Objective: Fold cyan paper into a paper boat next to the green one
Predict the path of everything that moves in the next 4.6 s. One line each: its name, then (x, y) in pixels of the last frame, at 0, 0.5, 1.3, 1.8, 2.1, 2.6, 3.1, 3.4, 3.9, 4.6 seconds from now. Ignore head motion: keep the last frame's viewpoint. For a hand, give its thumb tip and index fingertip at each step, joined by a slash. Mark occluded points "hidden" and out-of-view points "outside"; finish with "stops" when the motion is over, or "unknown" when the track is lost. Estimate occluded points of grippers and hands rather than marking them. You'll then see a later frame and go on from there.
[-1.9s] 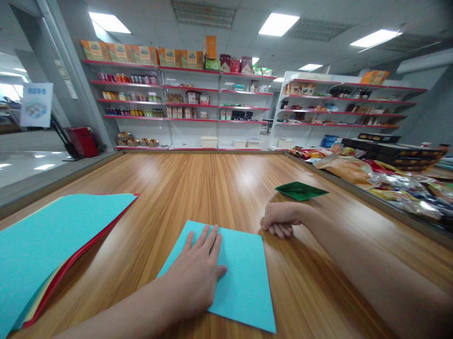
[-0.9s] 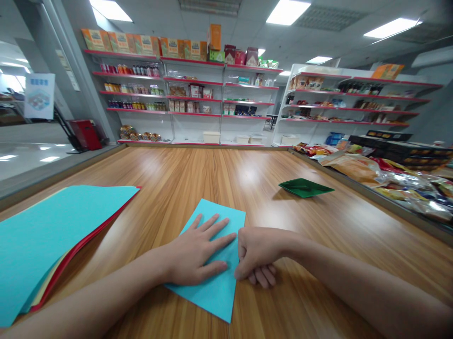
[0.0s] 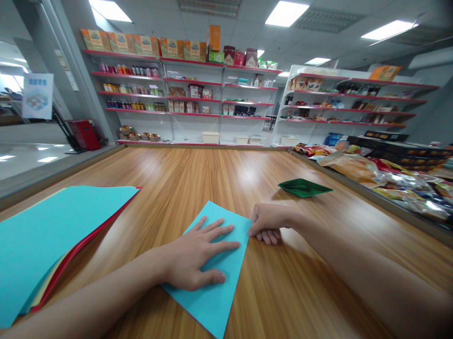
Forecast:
right hand: (251, 236)/(260, 241) (254, 220)/(264, 225) (254, 226)/(264, 230) (258, 219)/(267, 226) (244, 228)/(256, 237) (245, 247)/(256, 253) (242, 268)/(254, 270) (237, 286)/(255, 288) (235, 318)/(254, 316) (234, 325)/(254, 320)

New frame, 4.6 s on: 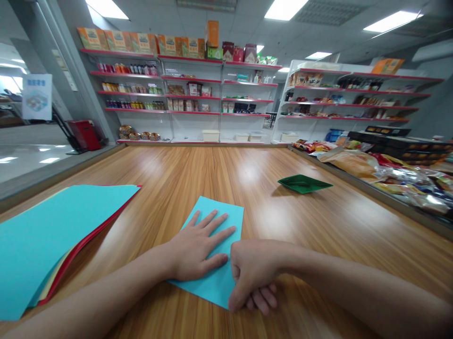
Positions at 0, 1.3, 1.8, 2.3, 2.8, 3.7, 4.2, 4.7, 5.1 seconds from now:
folded cyan paper sheet: (211, 246) (213, 254) (213, 260) (213, 260) (212, 261) (216, 233) (222, 212) (207, 206) (205, 206)
right hand: (233, 316)/(252, 311) (239, 274)/(251, 277) (243, 270)/(256, 271) (252, 247)/(264, 248) (260, 221)/(269, 227) (236, 213)/(230, 198) (252, 201)/(242, 198) (235, 213)/(235, 205) (231, 212)/(231, 213)

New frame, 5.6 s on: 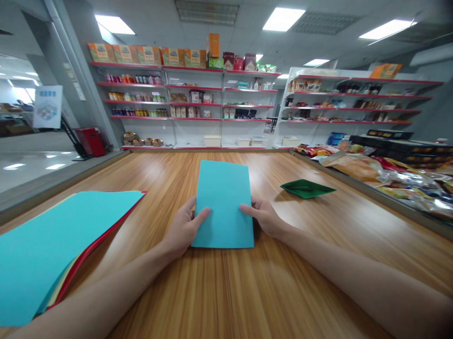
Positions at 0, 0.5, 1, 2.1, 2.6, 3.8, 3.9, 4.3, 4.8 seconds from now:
folded cyan paper sheet: (224, 204) (222, 219) (226, 234) (231, 253) (231, 241) (222, 195) (222, 194) (221, 194) (217, 206)
left hand: (211, 209)/(211, 199) (212, 214)/(216, 212) (207, 210)/(212, 204) (205, 205)/(209, 211) (212, 214)/(216, 217) (214, 219)/(212, 204) (214, 218)/(212, 205) (216, 218)/(211, 204) (206, 205)/(208, 203)
right hand: (243, 206)/(234, 204) (239, 219)/(229, 210) (238, 223)/(228, 211) (237, 215)/(230, 212) (238, 208)/(234, 205) (238, 219)/(234, 210) (240, 220)/(235, 210) (240, 228)/(232, 214) (239, 238)/(235, 235)

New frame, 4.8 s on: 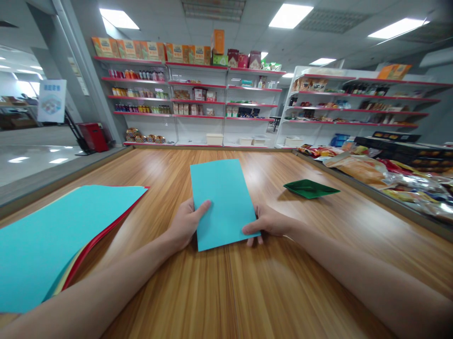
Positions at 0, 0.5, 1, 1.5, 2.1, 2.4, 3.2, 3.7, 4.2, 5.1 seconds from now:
folded cyan paper sheet: (223, 202) (232, 232) (235, 243) (237, 212) (236, 202) (231, 214) (232, 236) (232, 244) (235, 246) (246, 242)
left hand: (212, 201)/(213, 199) (217, 209)/(223, 218) (215, 205)/(220, 205) (215, 207)/(220, 209) (207, 205)/(208, 203) (212, 203)/(213, 206) (217, 209)/(216, 221) (206, 217)/(208, 215) (215, 259)/(221, 227) (237, 277)/(238, 260)
right hand: (245, 235)/(240, 232) (245, 227)/(232, 206) (244, 226)/(232, 209) (253, 193)/(251, 192) (253, 204)/(251, 191) (249, 224)/(245, 189) (242, 238)/(222, 223) (240, 244)/(223, 235) (243, 244)/(224, 237) (243, 241)/(231, 235)

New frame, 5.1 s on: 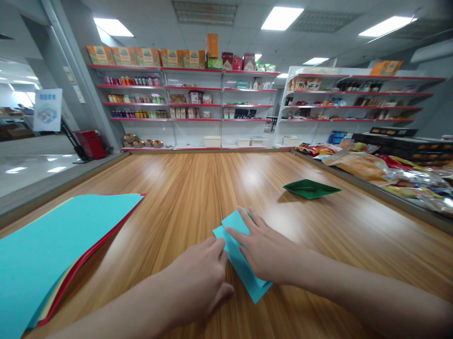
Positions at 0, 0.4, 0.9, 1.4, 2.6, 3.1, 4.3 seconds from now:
folded cyan paper sheet: (246, 253) (248, 243) (248, 242) (249, 243) (249, 245) (250, 244) (245, 242)
left hand: (236, 295)/(237, 273) (249, 313)/(248, 268) (239, 282)/(232, 271) (239, 280)/(230, 269) (238, 281)/(231, 268) (238, 281)/(232, 266) (226, 236)/(218, 232)
right hand: (242, 252)/(229, 244) (237, 240)/(226, 223) (237, 245)/(222, 224) (237, 249)/(222, 230) (238, 255)/(223, 239) (239, 255)/(224, 240) (236, 226)/(232, 217)

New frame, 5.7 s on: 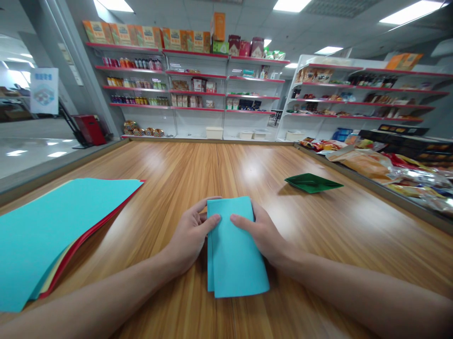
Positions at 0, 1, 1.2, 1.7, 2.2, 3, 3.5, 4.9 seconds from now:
left hand: (222, 214)/(222, 201) (213, 210)/(219, 195) (212, 210)/(218, 194) (211, 206)/(216, 198) (213, 208)/(217, 196) (215, 221)/(221, 197) (215, 210)/(222, 209) (213, 210)/(208, 236)
right hand: (232, 215)/(233, 208) (231, 218)/(228, 207) (233, 218)/(229, 207) (229, 218)/(229, 206) (230, 218)/(230, 206) (231, 216)/(230, 206) (230, 219)/(230, 206) (232, 223)/(242, 208)

